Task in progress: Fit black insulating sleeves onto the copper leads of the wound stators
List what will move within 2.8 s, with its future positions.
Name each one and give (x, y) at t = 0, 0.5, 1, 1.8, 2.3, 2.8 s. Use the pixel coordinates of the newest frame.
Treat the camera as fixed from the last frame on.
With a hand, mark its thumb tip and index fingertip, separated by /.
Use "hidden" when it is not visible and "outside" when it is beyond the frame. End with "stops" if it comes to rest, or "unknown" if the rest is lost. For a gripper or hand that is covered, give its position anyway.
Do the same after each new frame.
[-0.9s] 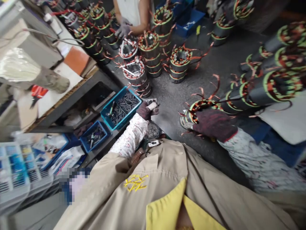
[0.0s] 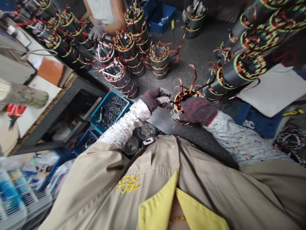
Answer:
black insulating sleeve: (168, 100) (170, 102) (168, 107) stops
black insulating sleeve: hidden hidden (166, 109) (168, 114) (169, 114) (172, 113)
left hand: (174, 100)/(165, 97) (170, 101)/(162, 101) (169, 110)/(162, 108) (171, 113)/(164, 111) (168, 115)/(166, 113) (169, 112)/(168, 112)
right hand: (176, 115)/(181, 110) (178, 114)/(183, 110) (178, 114)/(182, 110) (184, 118)/(184, 113) stops

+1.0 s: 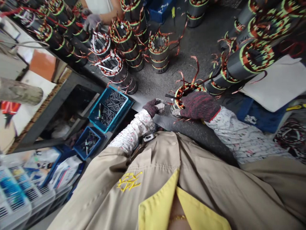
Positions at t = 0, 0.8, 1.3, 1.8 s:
black insulating sleeve: (166, 104) (168, 110) (170, 110) (172, 108)
left hand: (169, 105)/(162, 104) (171, 108)/(164, 107) (169, 111)/(166, 109) (170, 107)/(168, 107)
right hand: (179, 110)/(183, 105) (185, 114)/(185, 108) stops

